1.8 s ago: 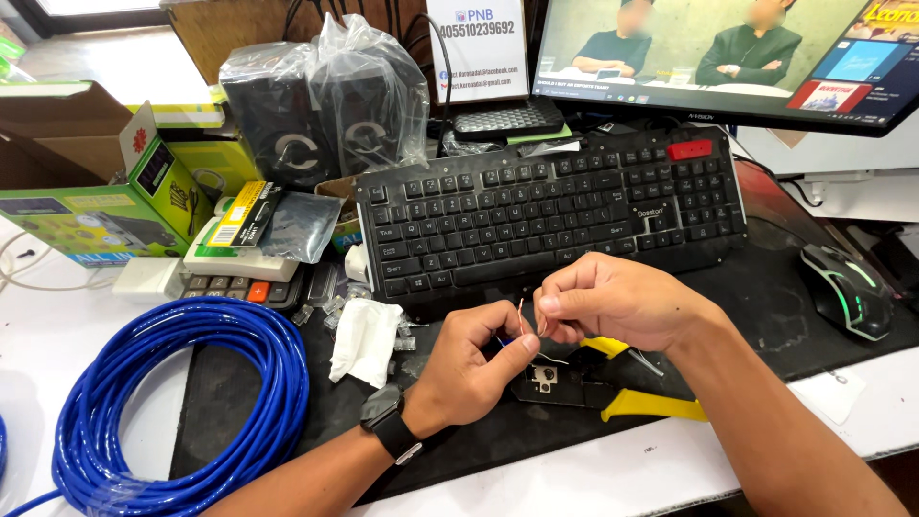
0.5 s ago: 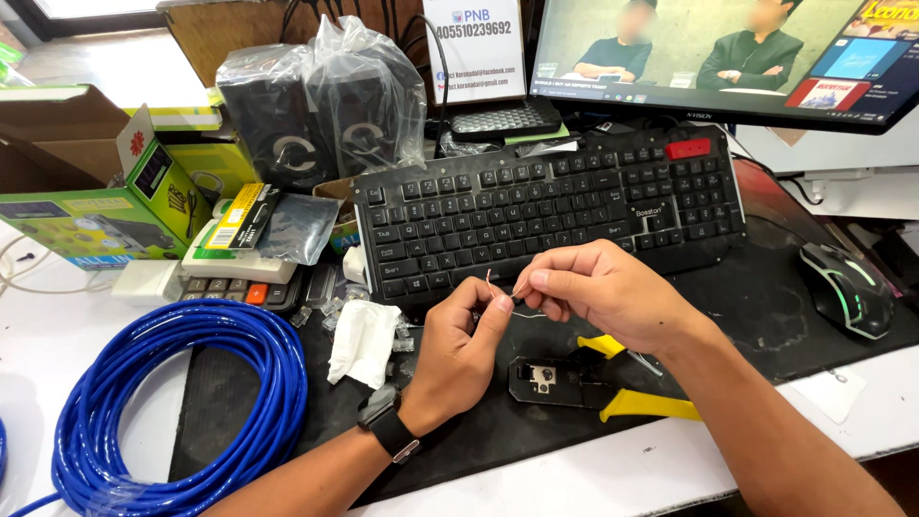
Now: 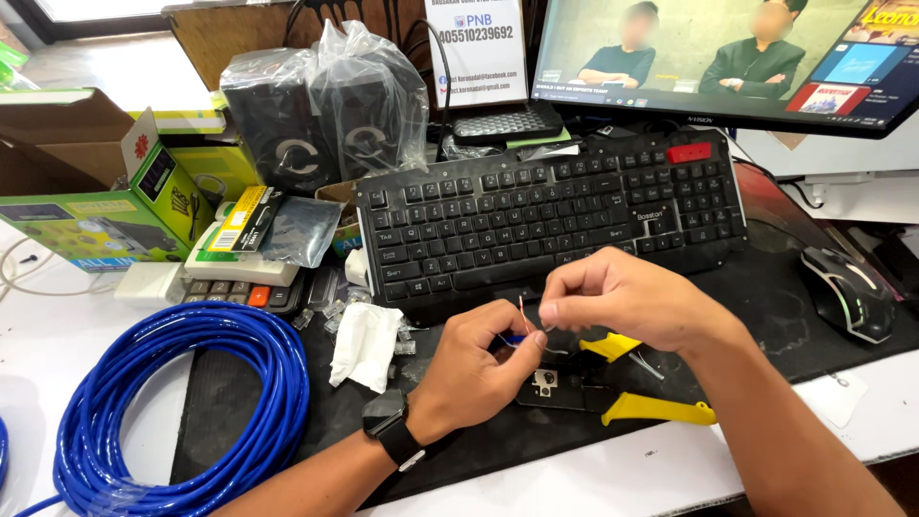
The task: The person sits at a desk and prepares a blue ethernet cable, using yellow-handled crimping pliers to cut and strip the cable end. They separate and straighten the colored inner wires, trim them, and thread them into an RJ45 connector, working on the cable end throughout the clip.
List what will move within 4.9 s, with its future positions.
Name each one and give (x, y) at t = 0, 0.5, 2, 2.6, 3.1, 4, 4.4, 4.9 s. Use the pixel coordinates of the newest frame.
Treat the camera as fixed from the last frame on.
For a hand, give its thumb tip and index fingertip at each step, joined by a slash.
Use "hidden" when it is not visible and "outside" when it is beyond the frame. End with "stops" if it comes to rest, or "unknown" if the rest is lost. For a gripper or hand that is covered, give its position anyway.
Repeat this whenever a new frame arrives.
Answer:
blue ethernet cable with stripped end: (520, 339) (508, 299) (496, 307) (492, 310) (500, 311) (505, 326) (506, 308) (505, 299)
left hand: (539, 339)/(524, 343) (514, 299)/(506, 307) (488, 304)/(489, 317) (480, 301)/(489, 315) (489, 301)/(493, 318) (495, 313)/(500, 276) (501, 305)/(505, 270) (493, 287)/(496, 268)
right hand: (548, 316)/(553, 332) (536, 311)/(531, 302) (530, 301)/(542, 316) (543, 306)/(547, 338) (531, 314)/(527, 320) (544, 357)/(559, 348) (538, 274)/(534, 296) (490, 326)/(474, 322)

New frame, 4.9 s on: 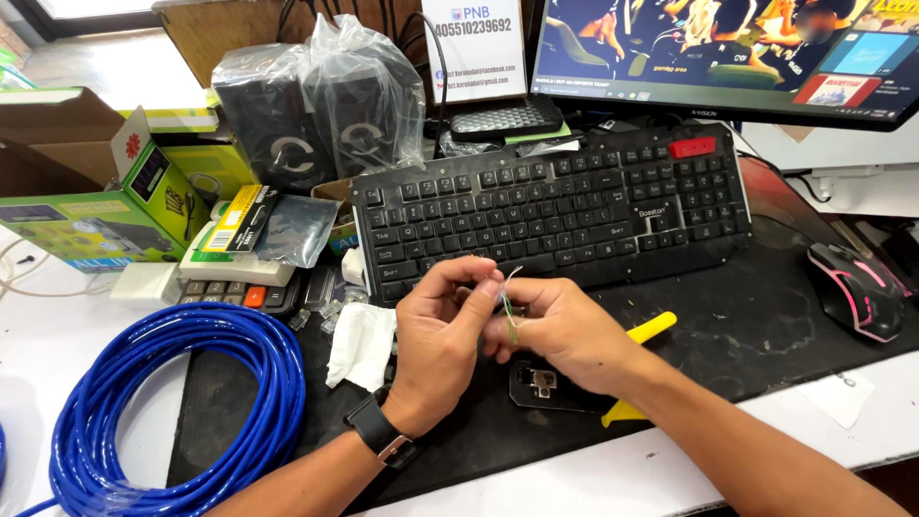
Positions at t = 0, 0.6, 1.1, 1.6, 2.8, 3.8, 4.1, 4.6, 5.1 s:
blue ethernet cable with stripped end: (504, 297) (512, 279) (520, 297) (511, 291) (510, 287) (507, 297) (512, 296) (512, 285) (510, 282)
left hand: (491, 286)/(494, 266) (497, 286)/(504, 280) (512, 309)/(512, 309) (504, 304)/(506, 325) (503, 294)/(504, 306) (471, 259)/(466, 268) (459, 250)/(462, 255) (501, 289)/(496, 285) (500, 272)/(510, 288)
right hand: (488, 325)/(473, 321) (508, 282)/(490, 301) (504, 302)/(497, 320) (506, 302)/(488, 299) (503, 303)/(497, 312) (512, 306)/(492, 307) (515, 304)/(496, 305) (504, 297)/(497, 305) (502, 298)/(489, 289)

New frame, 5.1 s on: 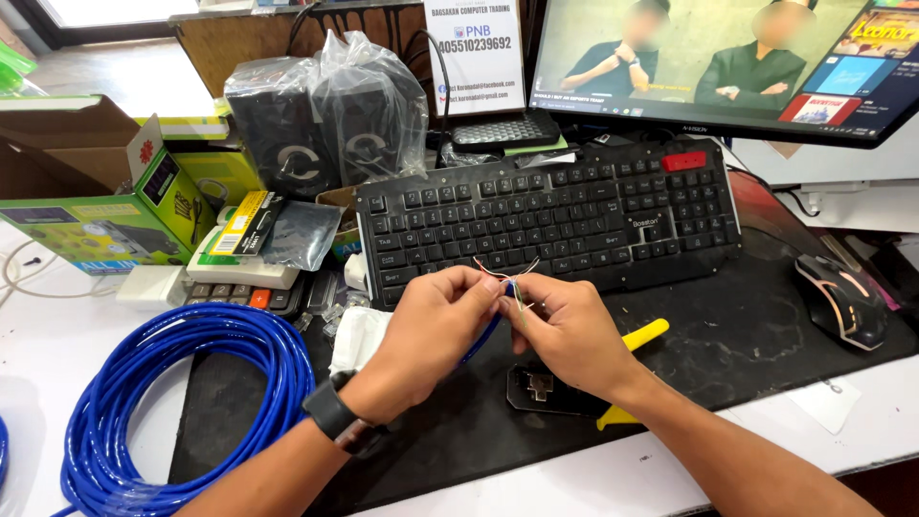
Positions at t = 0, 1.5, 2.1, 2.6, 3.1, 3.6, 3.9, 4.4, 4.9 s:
blue ethernet cable with stripped end: (508, 289) (520, 278) (520, 280) (517, 281) (522, 283) (523, 281) (527, 287) (520, 286) (520, 288)
left hand: (498, 278)/(508, 294) (505, 302)/(501, 301) (509, 314)/(520, 285) (496, 286)/(502, 286) (498, 286)/(504, 293) (519, 325)/(519, 316) (526, 322)/(535, 277) (492, 287)/(484, 290) (488, 286)/(485, 289)
right hand: (501, 304)/(487, 295) (514, 289)/(498, 292) (512, 294)/(495, 291) (508, 293)/(493, 285) (516, 294)/(500, 285) (521, 298)/(502, 284) (526, 301)/(503, 280) (518, 292)/(502, 280) (516, 295)/(503, 284)

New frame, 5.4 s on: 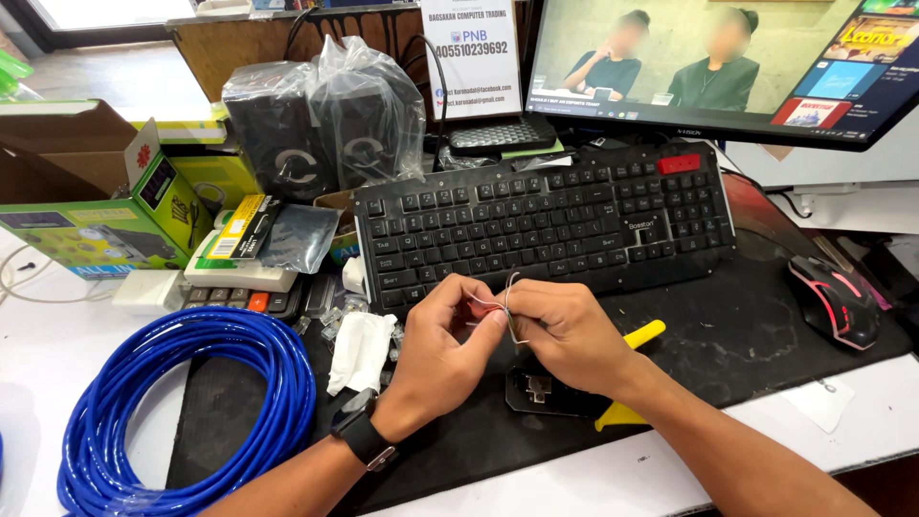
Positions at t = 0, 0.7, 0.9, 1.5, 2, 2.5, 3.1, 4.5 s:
blue ethernet cable with stripped end: (505, 307) (502, 314) (507, 322) (513, 348) (510, 340) (402, 261) (400, 253) (400, 253)
white tissue: (360, 350) (360, 350) (360, 350) (360, 350) (360, 350) (360, 350) (364, 371) (525, 293)
left hand: (503, 316)/(491, 308) (492, 299)/(501, 311) (501, 308)/(502, 322) (474, 295)/(515, 282) (498, 285)/(536, 296) (395, 276)/(377, 268) (357, 321)/(349, 325) (517, 312)/(509, 307)
right hand: (513, 317)/(491, 313) (505, 327)/(509, 325) (527, 343)/(517, 333) (530, 257)/(550, 289) (531, 278)/(524, 287) (534, 262)/(530, 276) (535, 265)/(533, 275) (532, 269)/(517, 277)

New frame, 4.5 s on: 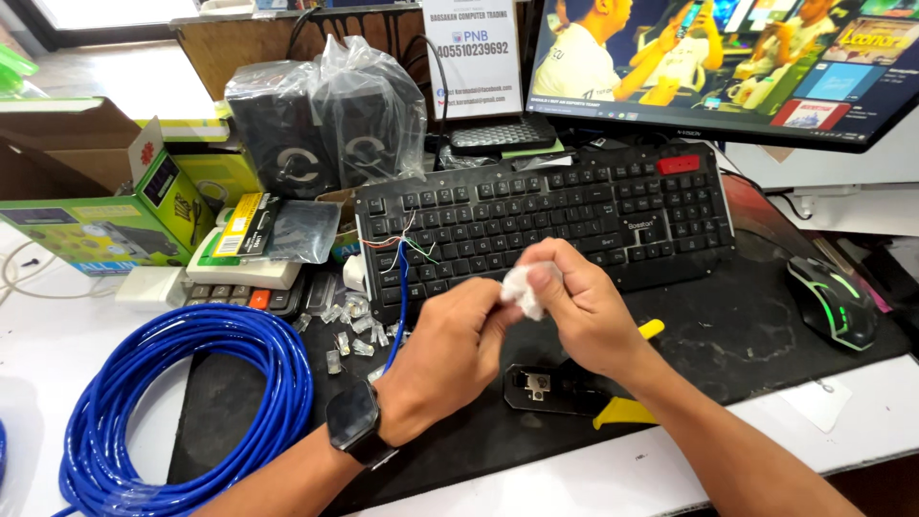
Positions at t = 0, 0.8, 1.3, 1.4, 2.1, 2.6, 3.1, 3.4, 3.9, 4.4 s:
blue ethernet cable with stripped end: (402, 251) (402, 251) (370, 239) (369, 241) (498, 308) (506, 326) (513, 321) (518, 315) (506, 327) (502, 316)
white tissue: (524, 289) (528, 288) (534, 286) (537, 295) (561, 310) (564, 300) (566, 312) (565, 311) (558, 332) hidden
left hand: (517, 310)/(509, 305) (513, 298)/(489, 306) (413, 288)/(379, 314) (383, 292)/(344, 327) (484, 293)/(494, 282) (492, 314)/(499, 311) (513, 314)/(520, 324) (519, 328)/(517, 334) (505, 324)/(516, 323) (498, 310)/(505, 315)
right hand: (532, 267)/(518, 275) (529, 270)/(532, 288) (531, 272)/(528, 253) (534, 272)/(528, 267) (540, 276)/(544, 273) (532, 283)/(523, 269) (515, 323)/(506, 305) (527, 300)/(531, 294) (529, 305)/(538, 312) (520, 298)/(526, 299)

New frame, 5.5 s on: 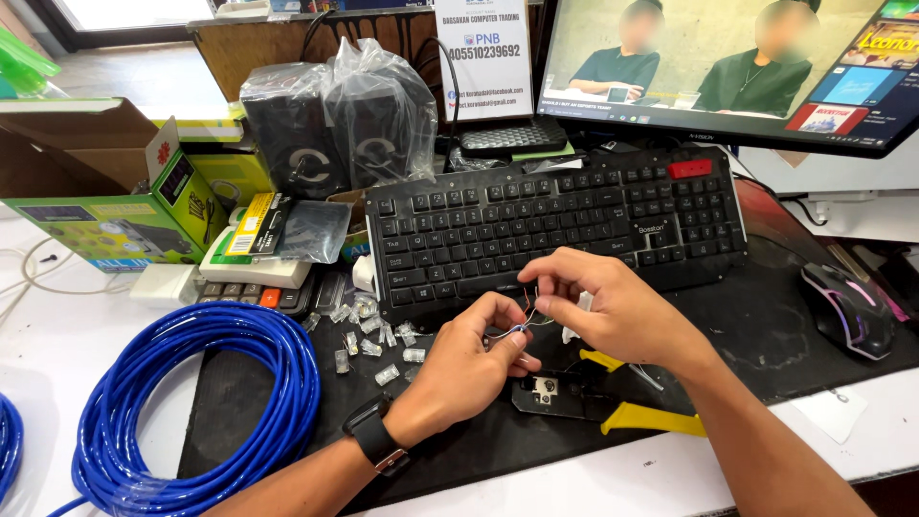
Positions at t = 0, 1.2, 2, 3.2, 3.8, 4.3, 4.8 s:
white tissue: (577, 317) (566, 338) hidden (567, 337) (619, 291) (571, 326) (568, 327)
left hand: (524, 332)/(525, 324) (524, 325)/(524, 330) (510, 307)/(512, 324) (516, 313)/(514, 325) (524, 315)/(521, 324) (516, 310)/(516, 321) (518, 324)/(516, 331)
right hand: (542, 303)/(527, 282) (529, 302)/(526, 299) (525, 309)/(522, 315) (528, 285)/(528, 292) (523, 302)/(524, 303) (538, 284)/(535, 288) (528, 300)/(531, 305)

